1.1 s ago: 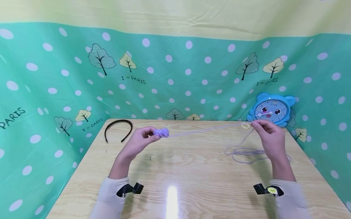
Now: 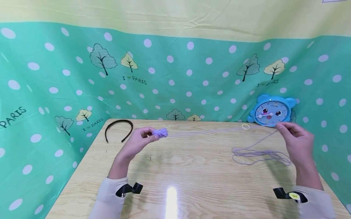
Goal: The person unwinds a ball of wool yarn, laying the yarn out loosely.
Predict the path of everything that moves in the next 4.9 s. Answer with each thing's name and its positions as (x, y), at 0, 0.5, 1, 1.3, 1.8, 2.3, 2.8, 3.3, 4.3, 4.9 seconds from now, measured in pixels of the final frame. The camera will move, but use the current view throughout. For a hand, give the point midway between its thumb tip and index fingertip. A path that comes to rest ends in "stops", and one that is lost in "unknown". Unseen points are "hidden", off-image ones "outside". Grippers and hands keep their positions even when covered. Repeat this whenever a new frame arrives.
purple ball of wool yarn: (160, 133) (159, 132) (158, 132) (158, 132) (156, 132) (150, 129) (159, 133) stops
left hand: (156, 138) (155, 138) (154, 138) (154, 137) (152, 136) (147, 134) (155, 137) stops
right hand: (279, 125) (286, 125) (301, 124) (305, 125) (305, 128) unknown

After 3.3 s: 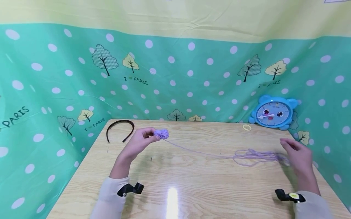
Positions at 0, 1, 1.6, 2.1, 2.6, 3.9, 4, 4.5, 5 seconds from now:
left hand: (158, 138) (157, 138) (158, 137) (158, 137) (158, 139) (161, 134) stops
right hand: (281, 140) (198, 131) (174, 145) (180, 144) (197, 134) (213, 128) (213, 128) (211, 129) (216, 133)

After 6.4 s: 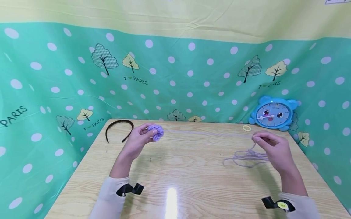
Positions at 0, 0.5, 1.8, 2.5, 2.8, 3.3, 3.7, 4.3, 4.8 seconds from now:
right hand: (253, 139) (250, 142) (257, 161) (267, 157) (268, 154) (285, 140) unknown

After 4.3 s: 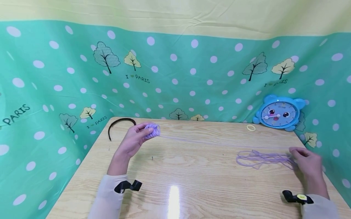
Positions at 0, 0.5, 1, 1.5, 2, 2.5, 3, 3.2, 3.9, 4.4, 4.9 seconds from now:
purple ball of wool yarn: (153, 130) (156, 132) (160, 134) (161, 134) (161, 133) (162, 134) (162, 134) (163, 134) (160, 134) stops
left hand: (150, 128) (154, 129) (158, 131) (159, 132) (159, 131) (160, 132) (160, 132) (160, 133) (158, 131) (156, 130) (155, 129)
right hand: (292, 149) (288, 152) (281, 136) (211, 132) (181, 140) (173, 150) (188, 140) (197, 135) (218, 136) (238, 134) (247, 136)

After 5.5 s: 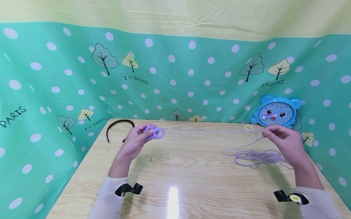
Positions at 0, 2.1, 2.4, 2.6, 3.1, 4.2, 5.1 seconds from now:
right hand: (264, 134) (297, 150) (292, 154) (290, 154) (278, 141) (193, 127) (172, 139)

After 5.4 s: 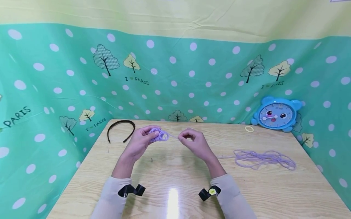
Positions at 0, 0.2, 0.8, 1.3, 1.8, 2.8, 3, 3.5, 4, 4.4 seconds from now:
purple ball of wool yarn: (159, 134) (158, 134) (158, 134) (155, 133) (154, 133) (152, 132) (152, 132) stops
left hand: (157, 132) (157, 132) (156, 131) (153, 130) (153, 130) (152, 129) (151, 129) (151, 129) stops
right hand: (176, 139) (173, 140) (184, 138) (202, 138) (223, 132) (261, 124) (268, 124) (282, 124) (297, 126) (307, 127)

